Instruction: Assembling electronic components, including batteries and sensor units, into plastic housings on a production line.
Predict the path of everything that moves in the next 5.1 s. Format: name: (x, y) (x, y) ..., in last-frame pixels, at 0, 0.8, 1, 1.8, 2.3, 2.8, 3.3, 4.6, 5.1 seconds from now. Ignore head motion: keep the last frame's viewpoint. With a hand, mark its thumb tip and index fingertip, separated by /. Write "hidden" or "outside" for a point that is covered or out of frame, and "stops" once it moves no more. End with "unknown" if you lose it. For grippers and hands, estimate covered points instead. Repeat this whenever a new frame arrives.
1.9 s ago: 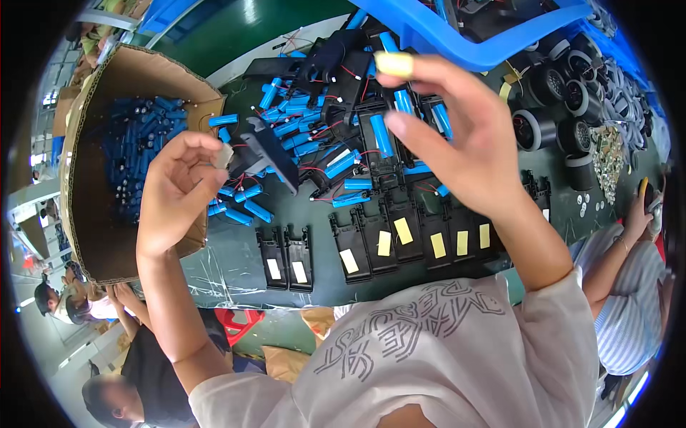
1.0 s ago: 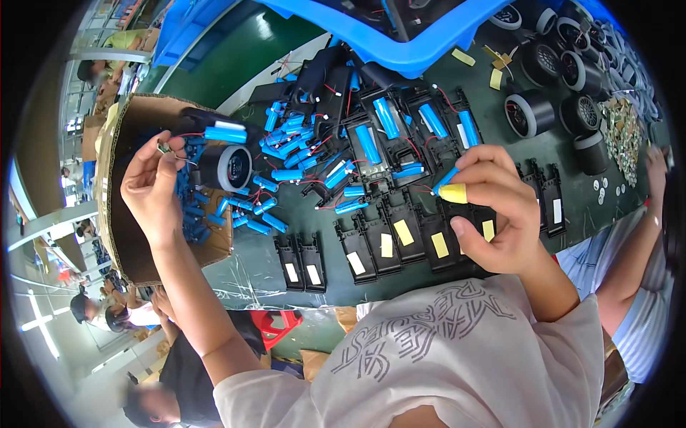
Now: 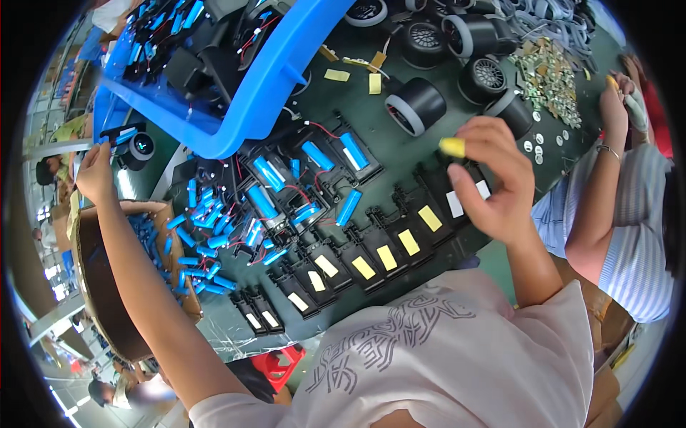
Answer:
round black gauge unit with wired battery plate: (136, 150) (122, 177) (122, 177) (122, 177) (122, 177) hidden hidden hidden hidden
round black gauge unit with grey rim: (415, 107) (302, 272) (212, 249) (205, 244) (248, 236) hidden hidden (186, 288) (140, 226)
black plate with blue battery attached: (354, 152) (354, 152) (354, 152) (356, 185) (272, 218) hidden hidden (164, 267) (125, 194)
left hand: (105, 142)/(98, 147) (227, 274)/(216, 228) (160, 283)/(162, 254) (165, 269)/(154, 250) (223, 233)/(207, 212) (241, 219)/(227, 210) (234, 222)/(221, 217) (158, 282)/(133, 259) (102, 215)/(94, 199)
right hand: (455, 169)/(452, 146) (304, 290)/(269, 253) (312, 143)/(311, 125) (315, 156)/(314, 144) (235, 220)/(233, 216) (265, 204)/(258, 198) (261, 193)/(249, 189) (411, 190)/(394, 145) (373, 228)/(354, 196)

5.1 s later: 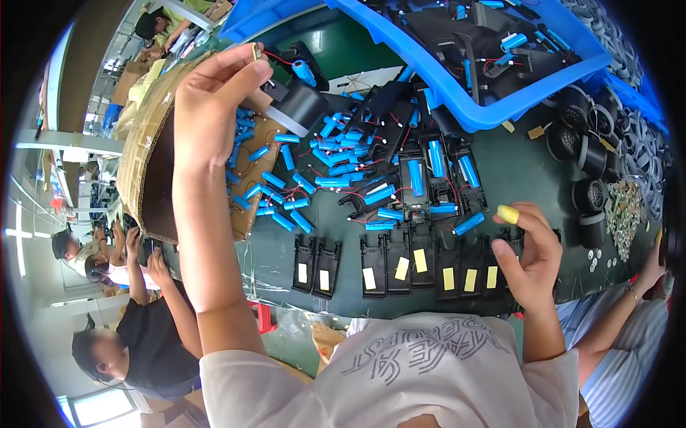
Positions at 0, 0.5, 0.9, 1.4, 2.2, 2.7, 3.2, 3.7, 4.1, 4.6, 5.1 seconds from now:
round black gauge unit with grey rim: (295, 109) (297, 74) (268, 54) (409, 29) (409, 29) hidden hidden hidden hidden hidden hidden
black plate with blue battery attached: (303, 71) (294, 40) (259, 32) hidden hidden hidden hidden hidden hidden hidden hidden
round black gauge unit with grey rim: hidden hidden hidden (588, 159) (561, 198) (595, 193) (556, 167) stops
round black gauge unit with wired circuit board: hidden hidden hidden hidden (545, 146) (517, 127) (508, 148) stops
left hand: (259, 68)/(255, 49) (271, 25)/(266, 19) (245, 21)/(225, 24) (495, 171)/(520, 162) (513, 163)/(499, 122) (493, 129)/(540, 117) (408, 236)/(430, 232) (482, 303)/(506, 243) (497, 287)/(508, 243) (468, 296)/(486, 248) (479, 291)/(493, 243)
right hand: (494, 245)/(503, 214) (478, 249)/(485, 219) (523, 253)/(542, 232) (575, 164)/(597, 141) (547, 205)/(571, 183) (601, 189)/(601, 175) (476, 237)/(471, 229) (515, 285)/(521, 278) (514, 274)/(520, 264) (496, 307)/(498, 299) (505, 266)/(512, 261)

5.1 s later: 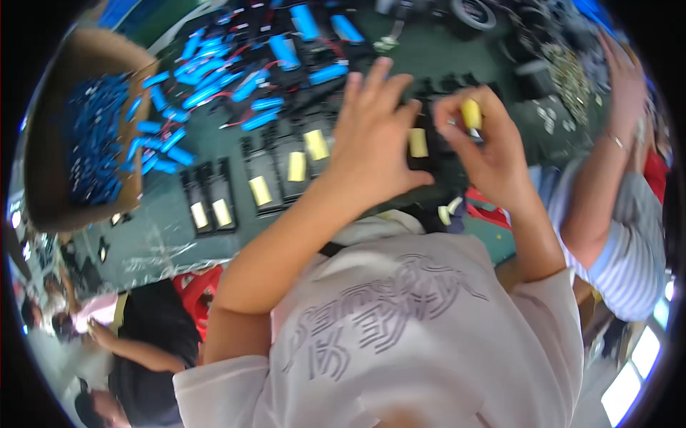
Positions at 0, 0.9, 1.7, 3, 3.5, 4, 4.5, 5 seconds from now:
left hand: (420, 173)/(418, 107) (441, 175)/(438, 116) (383, 176)/(390, 115) (346, 193)/(349, 128) (316, 181)/(315, 129) (326, 195)/(317, 142) (240, 224)/(192, 166) (326, 210)/(299, 142)
right hand: (442, 123)/(450, 114) (454, 155)/(432, 141) (391, 167)/(388, 147) (370, 151)/(367, 124) (325, 172)/(318, 153) (379, 147)/(383, 137) (468, 228)/(456, 218) (343, 153)/(326, 144)

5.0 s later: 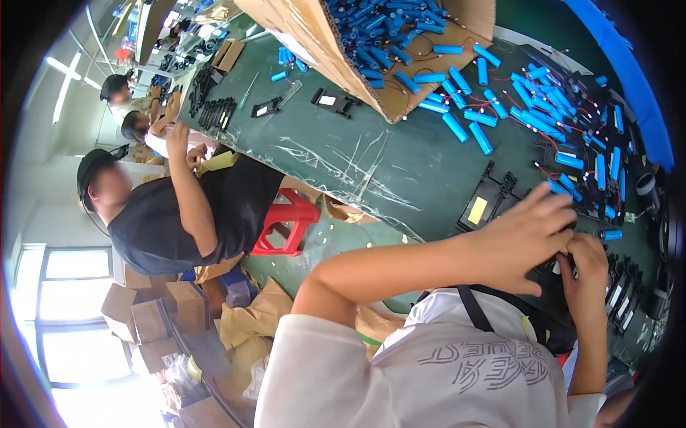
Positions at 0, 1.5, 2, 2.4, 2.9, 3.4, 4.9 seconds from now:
left hand: (533, 286)/(567, 232) (520, 266)/(551, 216) (509, 277)/(548, 227) (484, 250)/(523, 207) (490, 246)/(518, 209) (461, 241)/(506, 186) (449, 221)/(478, 180)
right hand: (565, 257)/(570, 245) (530, 267)/(539, 254) (576, 237)/(586, 229) (511, 252)/(517, 236) (520, 235)/(526, 218) (474, 313)/(472, 303) (450, 216)/(450, 197)

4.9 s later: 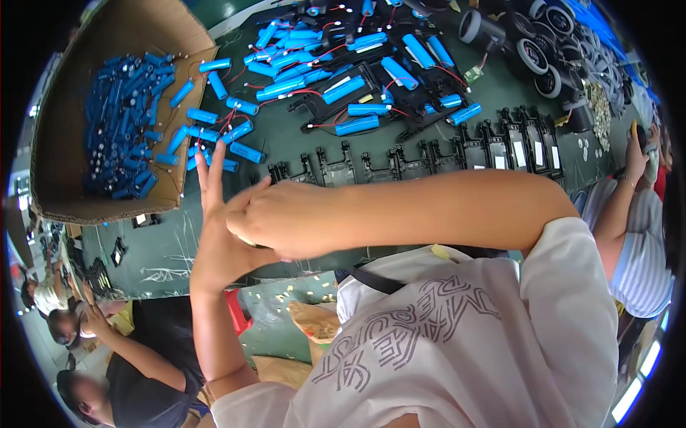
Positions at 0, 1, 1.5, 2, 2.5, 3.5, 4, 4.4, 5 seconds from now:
round black gauge unit with grey rim: hidden (560, 83) (560, 83) (549, 83) (515, 82) (536, 80) (515, 81) (513, 77) (576, 100)
blue battery with wires: hidden hidden hidden hidden hidden (536, 157) (553, 144) (551, 150) (619, 111)
black plastic plate with adhesive pad: (552, 150) (552, 150) (552, 150) (552, 150) (552, 150) (552, 150) (552, 150) (552, 150) (604, 110)
left hand: (279, 247)/(269, 192) (493, 112)/(517, 100) (540, 119)/(549, 119) (541, 47)/(532, 29) (511, 63)/(509, 48) (541, 122)/(558, 129) (518, 130)/(530, 135) (521, 131)/(537, 131) (576, 40)/(589, 34)
right hand: (270, 247)/(252, 235) (503, 133)/(518, 90) (586, 169)/(585, 163) (565, 77)/(564, 71) (528, 69)/(537, 64) (542, 153)/(553, 159) (566, 140)/(569, 115) (508, 109)/(511, 68) (589, 104)/(551, 55)

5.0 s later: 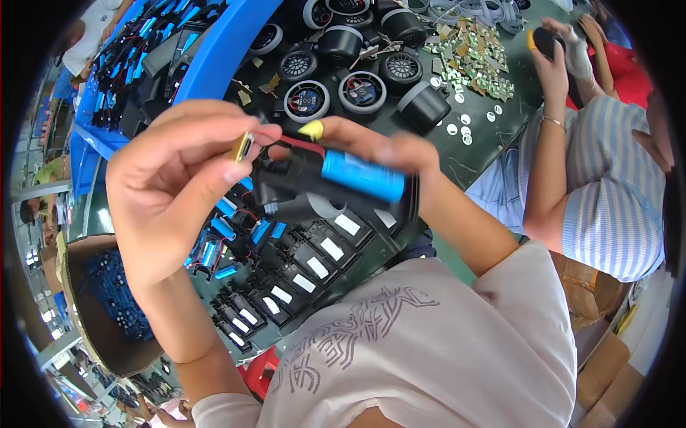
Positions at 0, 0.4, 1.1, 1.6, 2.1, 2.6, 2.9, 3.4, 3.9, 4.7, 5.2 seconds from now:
round black gauge unit with wired circuit board: (256, 126) (256, 126) (256, 126) (256, 126) (256, 126) (252, 125) (260, 132) (261, 130) (260, 131) (249, 187) (247, 235)
round black gauge unit with grey rim: (311, 200) (309, 222) (145, 275) (122, 217) (122, 188) stops
blue battery with wires: (362, 177) (300, 142) (129, 249) (109, 196) hidden hidden hidden hidden hidden hidden hidden
black plastic plate with adhesive pad: (343, 190) (285, 161) (129, 259) (110, 201) hidden hidden hidden hidden hidden hidden hidden
blue battery with wires: hidden hidden hidden hidden hidden (374, 139) (347, 144) hidden hidden (287, 153) (279, 202)
black plastic plate with white adhesive pad: hidden hidden hidden hidden hidden hidden hidden hidden hidden (282, 168) (265, 214)
left hand: (235, 171)/(246, 127) (208, 224)/(190, 183) (107, 294)/(95, 277) (94, 206)/(89, 200) (235, 193)/(245, 175) (275, 165)/(276, 159) (292, 153)/(285, 135) (286, 155)/(280, 132) (279, 157)/(279, 141) (250, 167)/(251, 146) (212, 237)/(208, 195)
right hand: (371, 147)/(297, 129) (290, 260)/(281, 185) (287, 194)/(274, 177) (278, 212)/(262, 201) (270, 194)/(270, 185) (340, 139)/(343, 130) (313, 147)/(320, 137) (304, 149)/(303, 139) (296, 152)/(296, 144) (338, 114)/(336, 68) (306, 224)/(296, 146)

